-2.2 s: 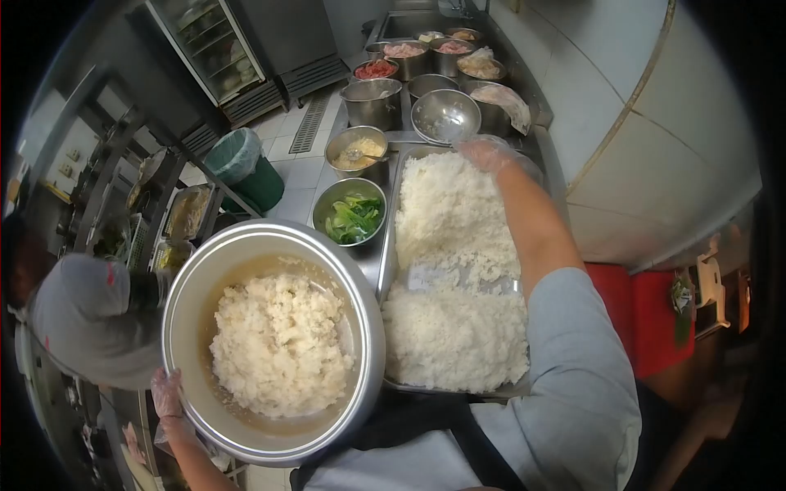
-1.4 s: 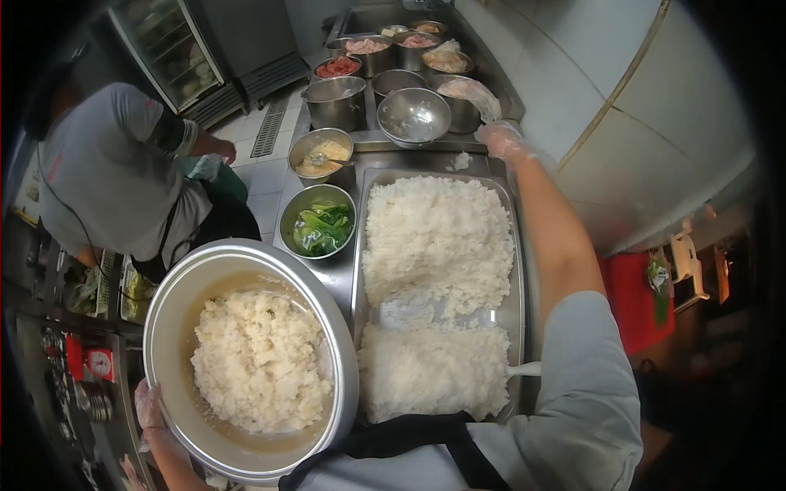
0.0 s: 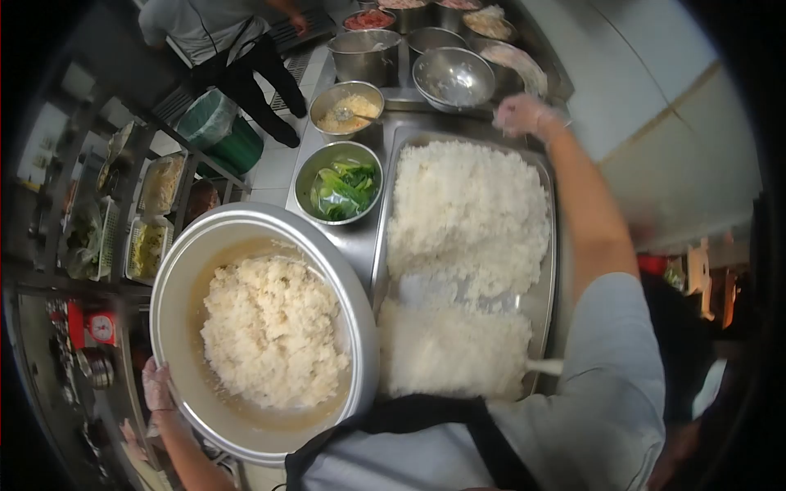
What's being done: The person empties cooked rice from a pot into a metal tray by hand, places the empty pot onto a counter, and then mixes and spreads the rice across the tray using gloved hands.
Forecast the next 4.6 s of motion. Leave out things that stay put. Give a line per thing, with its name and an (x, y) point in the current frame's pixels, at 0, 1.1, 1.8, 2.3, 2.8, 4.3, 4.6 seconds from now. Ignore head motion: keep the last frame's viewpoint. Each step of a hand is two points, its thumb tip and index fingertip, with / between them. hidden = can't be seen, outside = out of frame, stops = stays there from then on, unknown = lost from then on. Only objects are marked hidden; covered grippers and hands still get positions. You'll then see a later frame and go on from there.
large round metal rice pot: (263, 334) (264, 323) (259, 339) (228, 378) (225, 446) hidden outside
cooked white rice: (273, 331) (273, 335) (270, 351) (220, 394) (201, 445) hidden (328, 388)
left hand: (164, 365)/(164, 355) (167, 364)/(161, 334) (166, 377)/(159, 351) (102, 410)/(89, 370) (68, 435)/(35, 357) unknown
right hand: (496, 121)/(500, 121) (424, 467)/(434, 463) (397, 431)/(410, 402) (372, 313)/(370, 299) (393, 291)/(395, 263) unknown

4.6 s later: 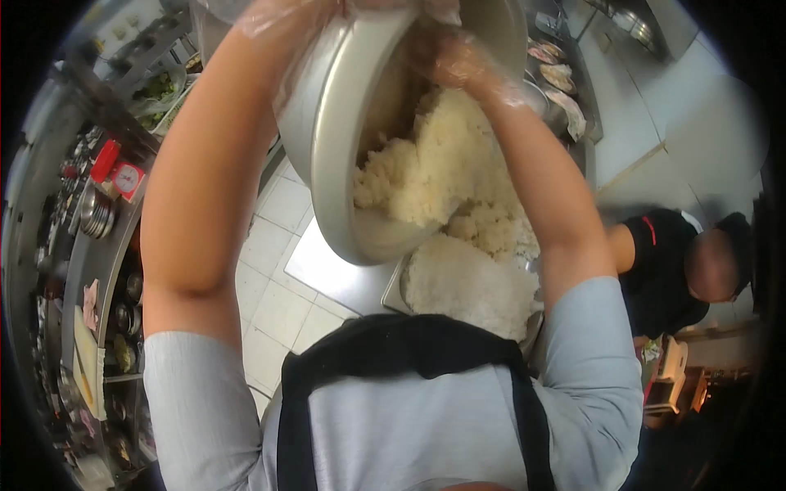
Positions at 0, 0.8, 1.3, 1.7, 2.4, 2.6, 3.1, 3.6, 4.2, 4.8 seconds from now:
large round metal rice pot: (393, 117) (391, 128) (389, 135) (429, 129) (421, 145) (417, 145) (415, 137) (403, 133) (399, 113) (385, 136)
cooked white rice: (436, 166) (433, 183) (433, 189) (420, 200) (456, 210) (462, 203) (499, 232) (493, 226) (452, 199) (484, 227)

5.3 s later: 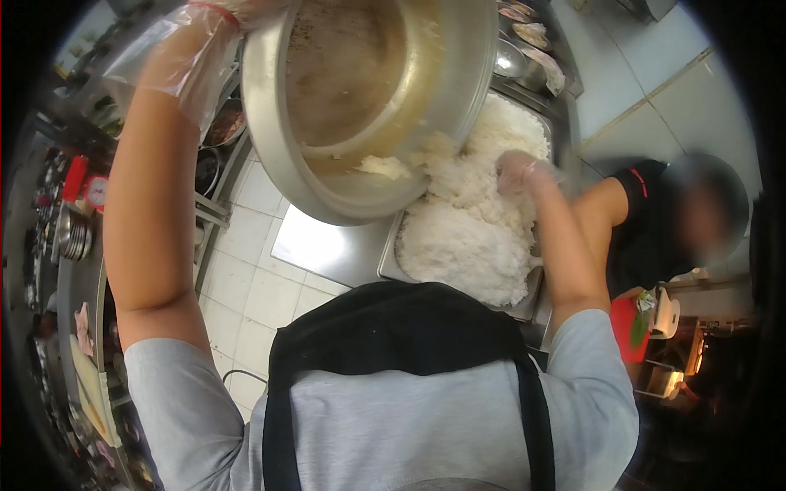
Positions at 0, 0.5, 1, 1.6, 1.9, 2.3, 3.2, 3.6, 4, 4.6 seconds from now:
large round metal rice pot: (366, 92) (377, 92) (363, 89) (165, 139) (182, 181) (334, 256) (194, 371) (212, 357) (307, 380) outside
cooked white rice: (475, 184) (488, 189) (485, 190) (475, 193) (467, 186) (474, 187) (493, 202) stops
right hand: (504, 174)/(505, 172) (370, 175)/(372, 158) (482, 202)/(472, 173) (462, 161)/(456, 160) (470, 180)/(465, 174) (496, 187)/(491, 180) (545, 191)/(543, 186) (460, 400)/(463, 397) (394, 462)/(400, 457) outside/(416, 484)

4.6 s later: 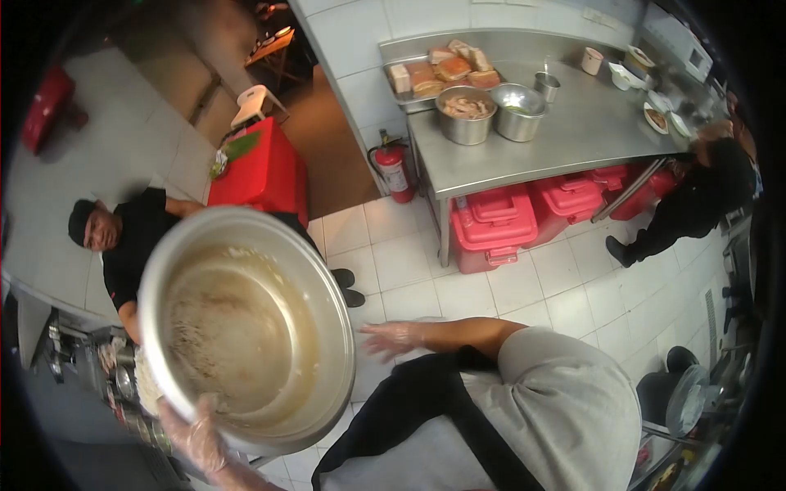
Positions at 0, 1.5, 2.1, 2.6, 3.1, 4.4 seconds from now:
large round metal rice pot: (246, 329) (630, 123) (581, 83) (577, 85) (577, 85) hidden
left hand: (207, 402)/(172, 388) (605, 125)/(595, 112) (503, 203)/(487, 194) (419, 396)/(419, 394) (384, 470)/(380, 466) (180, 431)/(186, 435)
right hand: (364, 328)/(361, 332) (675, 165)/(672, 164) (632, 103)/(629, 108) (549, 192)/(547, 186) (381, 335)/(382, 334) (179, 403)/(178, 397)

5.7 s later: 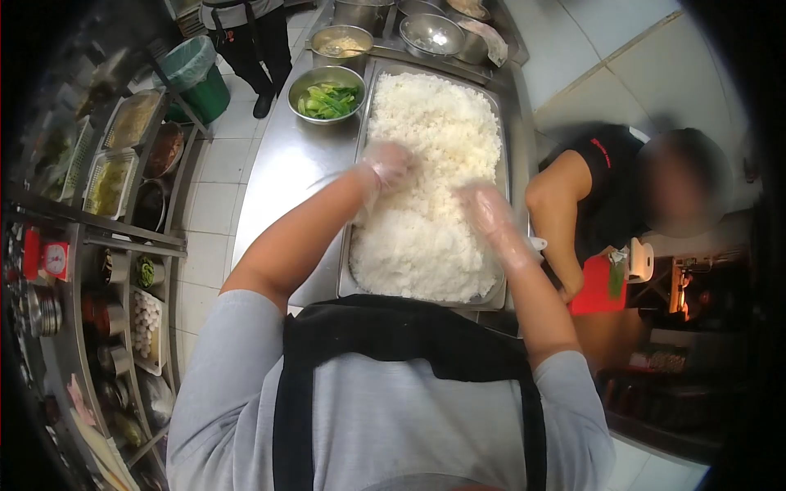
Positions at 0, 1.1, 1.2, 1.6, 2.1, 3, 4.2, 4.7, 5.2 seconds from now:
cooked white rice: (432, 182) (429, 165) (428, 168) (429, 182) stops
left hand: (407, 170)/(413, 165) (420, 91)/(420, 81) (419, 105)/(420, 94) (440, 174)/(428, 130) (434, 201)/(434, 153) (428, 194)/(427, 145) (425, 179)/(426, 173) (411, 159)/(399, 139) (407, 160)/(386, 170)
right hand: (462, 200)/(459, 191) (459, 97)/(457, 99) (455, 103)/(441, 113) (447, 169)/(462, 140) (456, 233)/(461, 212) (441, 150)/(442, 129) (449, 175)/(446, 162) (495, 165)/(493, 156) (489, 187)/(481, 196)

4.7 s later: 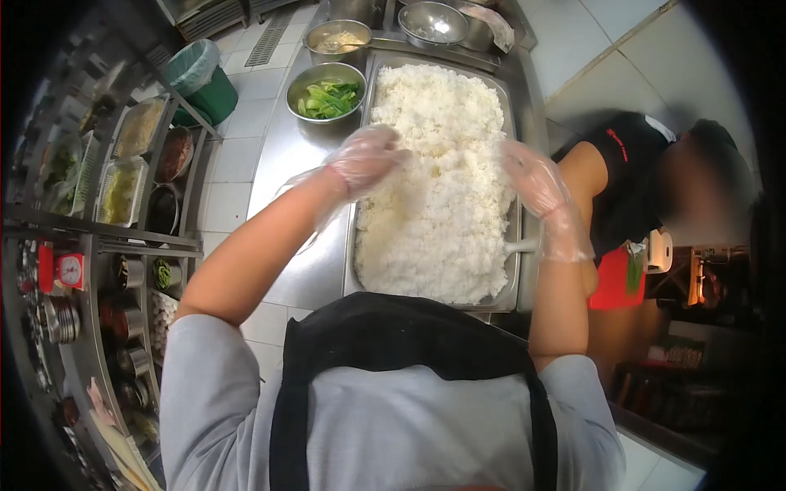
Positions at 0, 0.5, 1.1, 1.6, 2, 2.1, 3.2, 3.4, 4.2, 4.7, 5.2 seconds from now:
left hand: (410, 160)/(397, 138) (409, 158)/(390, 168) (433, 136)/(408, 153) (442, 144)/(429, 153) (443, 159)/(434, 157) (441, 156)/(436, 158) (452, 161)/(442, 128) (453, 164)/(450, 127) (423, 183)/(420, 167) (425, 198)/(434, 185) (409, 181)/(387, 160)
right hand: (502, 161)/(500, 151) (500, 181)/(492, 190) (480, 150)/(463, 168) (468, 155)/(459, 157) (464, 162)/(465, 149) (467, 161)/(472, 143) (482, 133)/(488, 111) (459, 155)/(458, 121) (468, 193)/(473, 172) (474, 194)/(464, 179) (495, 162)/(493, 162)

